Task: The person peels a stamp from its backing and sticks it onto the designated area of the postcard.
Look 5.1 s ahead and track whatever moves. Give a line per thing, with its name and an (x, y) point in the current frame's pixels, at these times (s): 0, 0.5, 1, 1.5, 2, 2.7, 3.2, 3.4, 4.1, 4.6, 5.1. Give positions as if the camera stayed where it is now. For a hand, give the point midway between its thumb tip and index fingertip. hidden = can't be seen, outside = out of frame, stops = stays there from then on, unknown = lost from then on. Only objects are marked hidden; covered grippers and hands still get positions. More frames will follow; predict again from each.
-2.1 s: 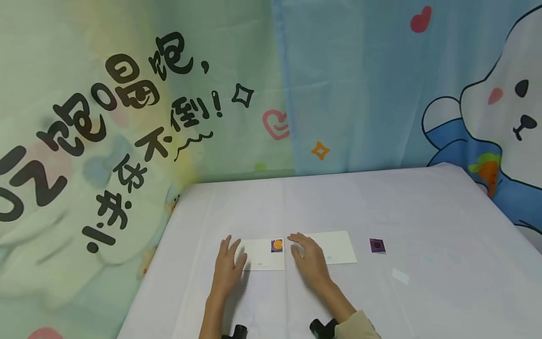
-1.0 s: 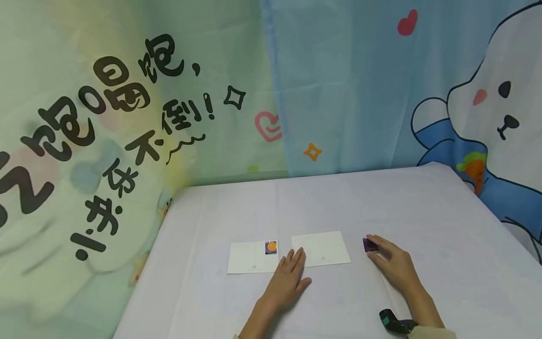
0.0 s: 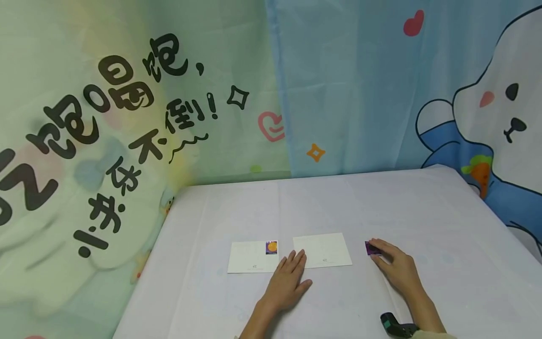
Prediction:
dark purple stamp: (372, 248) (372, 247) (370, 248) (371, 251) (349, 251) (321, 255) (319, 256) (318, 256) (316, 257) stops
right hand: (378, 246) (378, 245) (379, 243) (382, 242) (360, 242) (335, 247) (330, 248) (330, 248) (329, 249) (328, 252) (323, 249)

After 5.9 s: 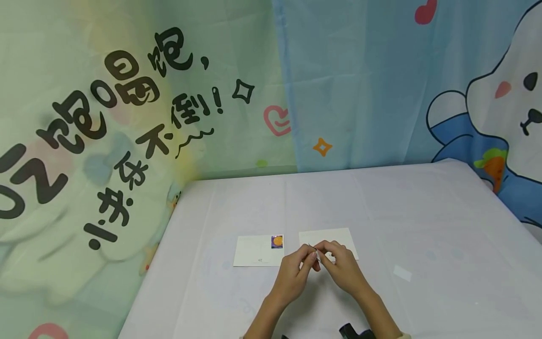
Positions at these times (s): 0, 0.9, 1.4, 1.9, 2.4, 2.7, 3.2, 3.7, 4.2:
translucent white backing strip: hidden hidden hidden hidden hidden (318, 254) (322, 250) (341, 244) (384, 243)
right hand: (324, 249) (323, 249) (325, 247) (326, 251) (325, 251) (329, 249) (337, 246) (357, 241) (398, 239)

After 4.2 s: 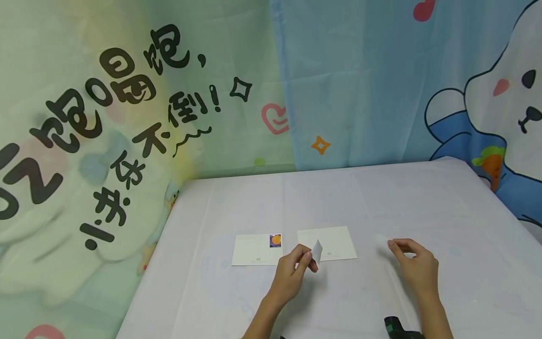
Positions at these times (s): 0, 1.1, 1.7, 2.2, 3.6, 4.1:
translucent white backing strip: (383, 242) (396, 252) stops
right hand: (396, 238) (411, 251) (410, 251) (411, 249) (337, 252) (338, 253)

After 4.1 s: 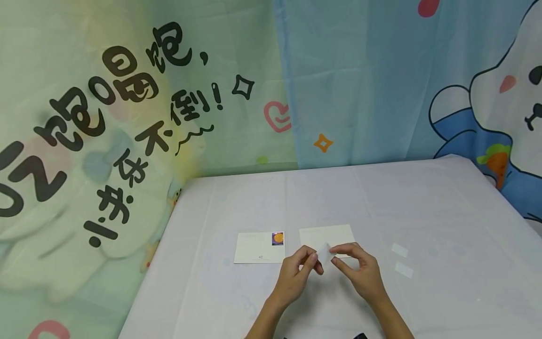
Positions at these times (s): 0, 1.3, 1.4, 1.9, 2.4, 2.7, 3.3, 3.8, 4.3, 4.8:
dark purple stamp: (324, 253) (322, 257) (321, 258) (321, 258) (323, 257) (326, 251) (341, 226) (344, 231) stops
left hand: (327, 255) (324, 249) (323, 249) (324, 249) (326, 248) (331, 244) (343, 219) (345, 224) stops
right hand: (340, 252) (336, 258) (335, 258) (335, 259) (338, 256) (342, 250) (356, 229) (360, 232) stops

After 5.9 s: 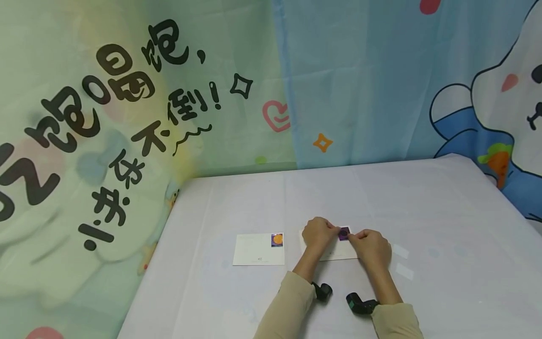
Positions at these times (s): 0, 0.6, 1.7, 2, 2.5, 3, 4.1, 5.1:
left hand: (345, 228) (345, 228) (344, 229) (344, 229) (344, 228) (344, 228) (341, 226) (332, 231)
right hand: (360, 235) (361, 235) (361, 235) (361, 235) (362, 237) (366, 233) (363, 237) (345, 240)

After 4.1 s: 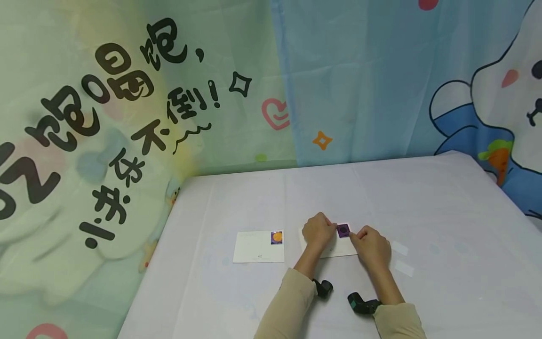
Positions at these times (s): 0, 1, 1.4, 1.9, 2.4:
left hand: (340, 224) (331, 229) (330, 232) unknown
right hand: (362, 234) (344, 237) (342, 239) (345, 230) (340, 229)

